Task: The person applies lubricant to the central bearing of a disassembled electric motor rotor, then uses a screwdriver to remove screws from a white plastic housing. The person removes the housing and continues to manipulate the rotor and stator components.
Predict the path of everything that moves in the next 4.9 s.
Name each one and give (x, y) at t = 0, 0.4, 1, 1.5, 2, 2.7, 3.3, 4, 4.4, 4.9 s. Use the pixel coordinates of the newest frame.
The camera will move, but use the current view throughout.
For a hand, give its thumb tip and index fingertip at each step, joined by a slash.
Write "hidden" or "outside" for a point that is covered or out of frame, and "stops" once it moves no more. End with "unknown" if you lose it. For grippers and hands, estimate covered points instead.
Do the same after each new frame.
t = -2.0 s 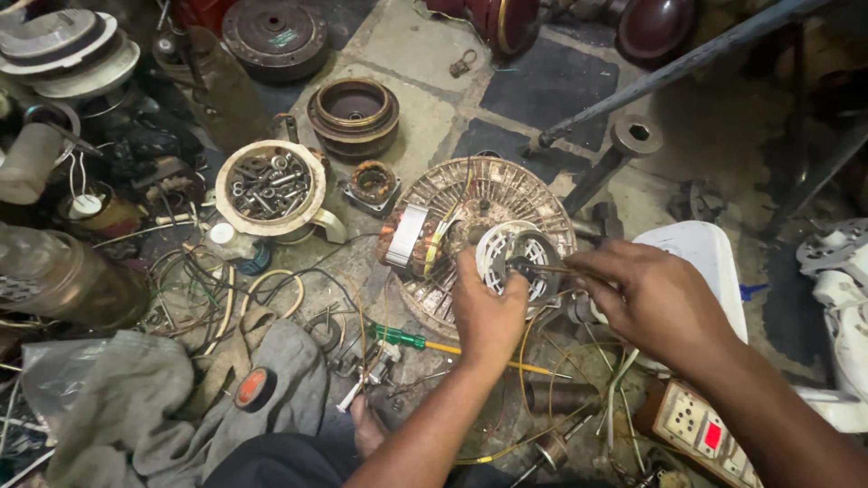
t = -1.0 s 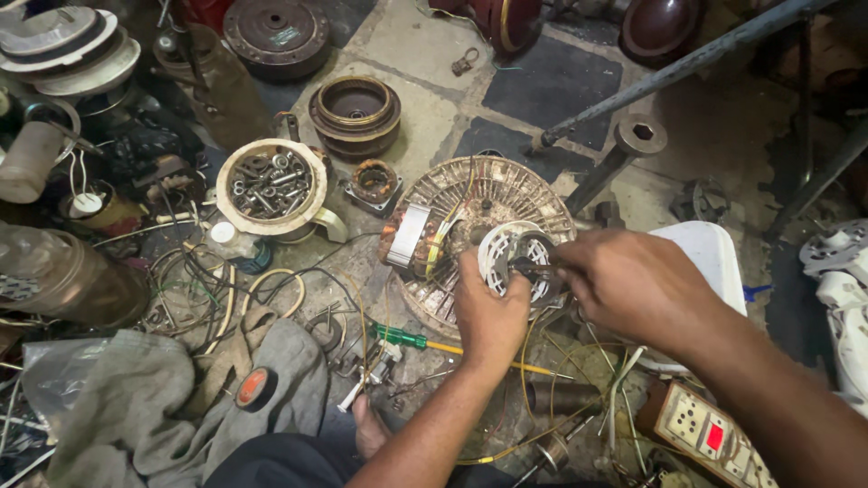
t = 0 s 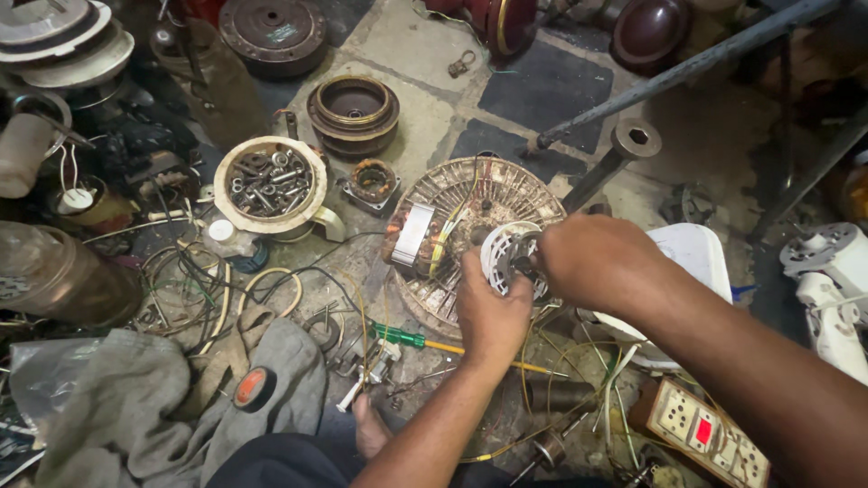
small yellow-handled screwdriver: (533, 259) (527, 256) (526, 264) (530, 262) (538, 259) (563, 268) (570, 268) (560, 283) (550, 283) (561, 283)
right hand: (551, 269)/(563, 273) (558, 278)/(541, 266) (546, 288)/(537, 267) (538, 270)/(559, 267) (543, 264)/(551, 257) (569, 279)/(575, 270) (565, 276)/(564, 258) (556, 293)/(555, 272) (556, 299)/(556, 286) (565, 300)/(562, 280)

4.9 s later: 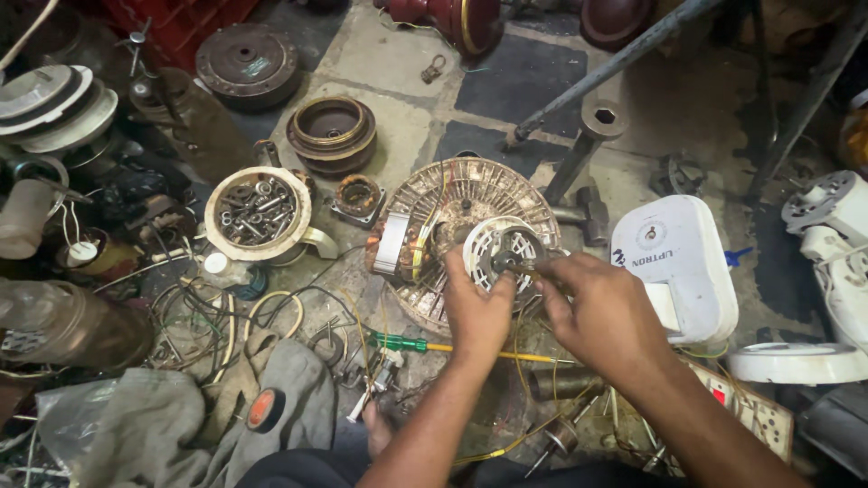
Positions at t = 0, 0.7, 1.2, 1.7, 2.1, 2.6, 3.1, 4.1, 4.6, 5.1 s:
right hand: (544, 290)/(540, 270) (552, 280)/(554, 266) (555, 297)/(532, 271) (573, 292)/(564, 279) (536, 271)/(555, 274) (531, 265)/(534, 290) (543, 268)/(558, 282) (532, 260)/(541, 288) (563, 299)/(551, 269) (570, 298)/(552, 273)

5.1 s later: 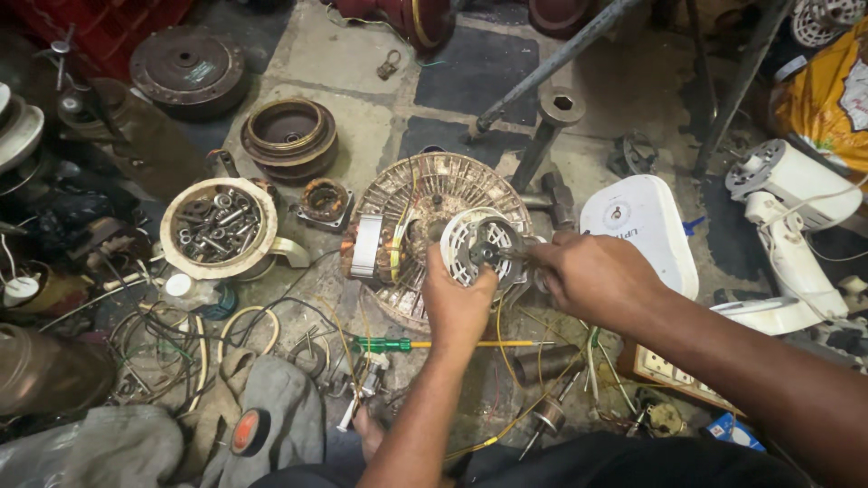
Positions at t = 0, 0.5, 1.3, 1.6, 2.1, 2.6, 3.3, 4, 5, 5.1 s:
left hand: (487, 264)/(465, 240) (486, 264)/(463, 242) (486, 265)/(463, 241) (485, 265)/(463, 243) (487, 268)/(461, 238) (486, 273)/(460, 248) (493, 274)/(464, 245) (461, 257)/(464, 250) (441, 379)/(440, 366) (428, 390)/(424, 371)
right hand: (553, 279)/(532, 256) (555, 284)/(528, 255) (551, 279)/(530, 259) (561, 278)/(529, 255) (556, 267)/(549, 249) (557, 271)/(541, 259) (527, 265)/(542, 276) (493, 448)/(491, 431) (495, 444)/(493, 429) (491, 454)/(486, 441)

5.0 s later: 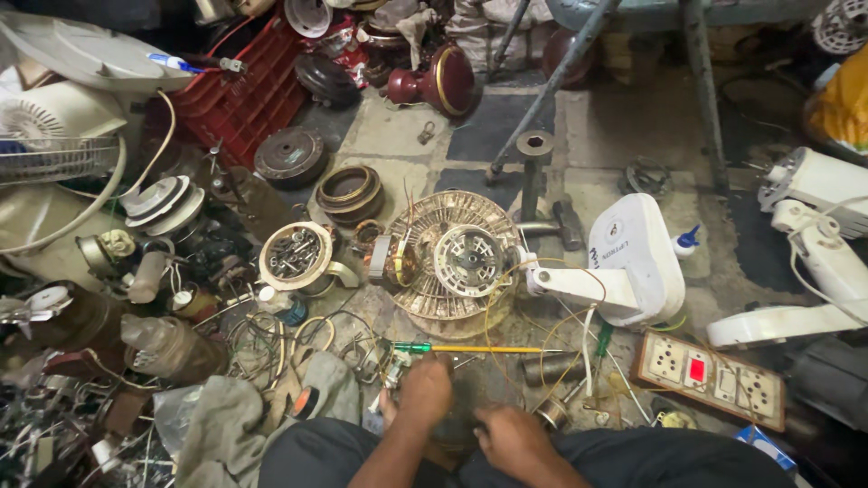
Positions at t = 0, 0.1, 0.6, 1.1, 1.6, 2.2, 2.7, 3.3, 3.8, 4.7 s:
white round vented motor housing: (469, 260) (469, 260) (469, 260) (498, 269) (492, 274) (487, 274) (491, 275) (489, 273) (489, 275) (495, 273)
small yellow-handled screwdriver: hidden hidden hidden hidden (527, 384) (508, 296) (509, 292) (505, 291) (496, 288) (494, 283)
left hand: (442, 379)/(443, 369) (436, 391)/(434, 376) (436, 316)/(461, 278) (467, 284)/(474, 254) (465, 279)/(456, 262) (449, 271)/(448, 261) stops
right hand: (479, 434)/(480, 422) (475, 443)/(474, 433) (447, 447)/(426, 429) (452, 437)/(442, 409) (531, 398)/(532, 378) (509, 306)/(518, 285) (511, 302)/(520, 285) (507, 301)/(516, 287) (496, 300)/(505, 282) (509, 290)/(505, 272)

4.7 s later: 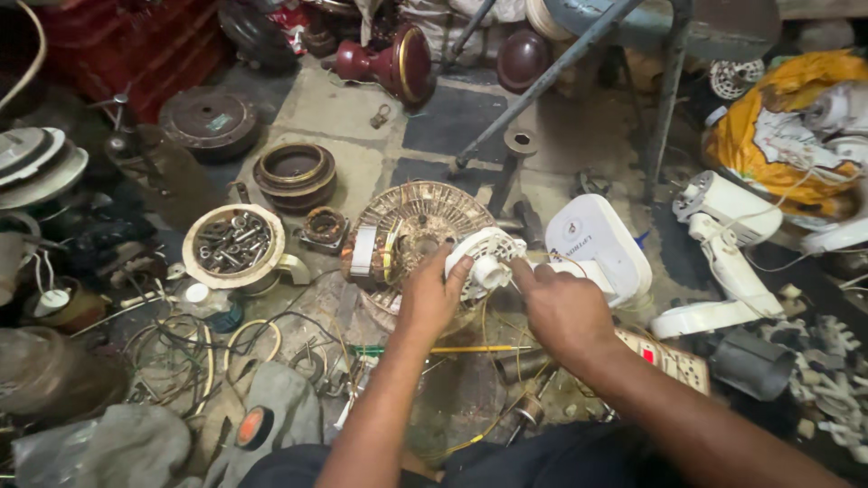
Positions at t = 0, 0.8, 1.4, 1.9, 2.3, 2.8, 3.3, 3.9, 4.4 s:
small yellow-handled screwdriver: (511, 270) (519, 274) (524, 277) (537, 286) (530, 285) (530, 283) (524, 284) (515, 270) (508, 302)
left hand: (469, 260)/(450, 244) (470, 260)/(452, 244) (473, 261)/(454, 245) (481, 267)/(452, 242) (484, 278)/(452, 235) (473, 268)/(452, 232) (471, 272)/(451, 235) (473, 279)/(456, 232) (478, 278)/(465, 231)
right hand: (530, 276)/(522, 259) (547, 281)/(530, 256) (518, 284)/(522, 274) (529, 271)/(515, 282) (527, 272)/(522, 274) (526, 269)/(523, 272) (523, 274)/(515, 281) (519, 271)/(526, 268) (507, 304)/(506, 288)

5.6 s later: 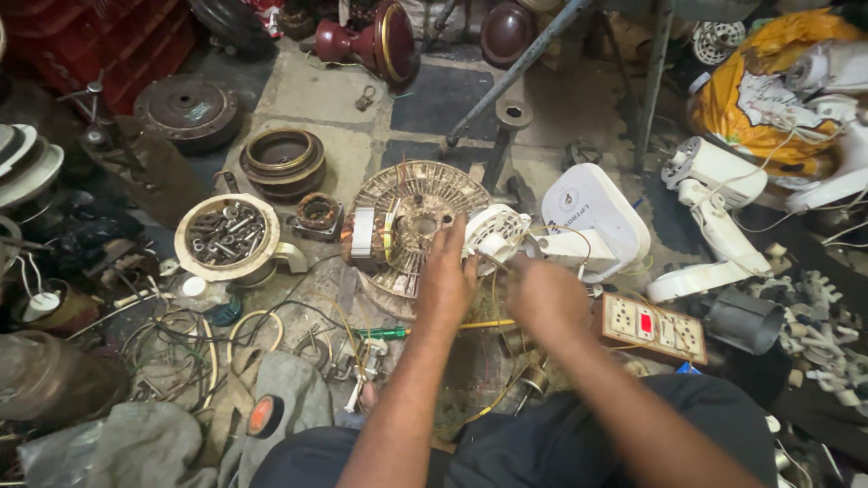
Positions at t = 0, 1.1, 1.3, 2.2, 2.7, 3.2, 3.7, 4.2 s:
small yellow-handled screwdriver: (507, 270) (560, 390) (572, 324) (504, 294) (504, 279) (510, 281) (510, 281) (504, 273)
left hand: (477, 259)/(462, 213) (477, 257)/(461, 213) (481, 259)/(462, 212) (478, 259)/(463, 214) (479, 260)/(459, 213) (478, 258)/(482, 243) stops
right hand: (502, 284)/(508, 275) (573, 394)/(558, 380) (556, 344)/(551, 316) (503, 285)/(494, 283) (501, 280)/(509, 270) (505, 282)/(510, 259) (503, 280)/(507, 265) (506, 281)/(507, 266)

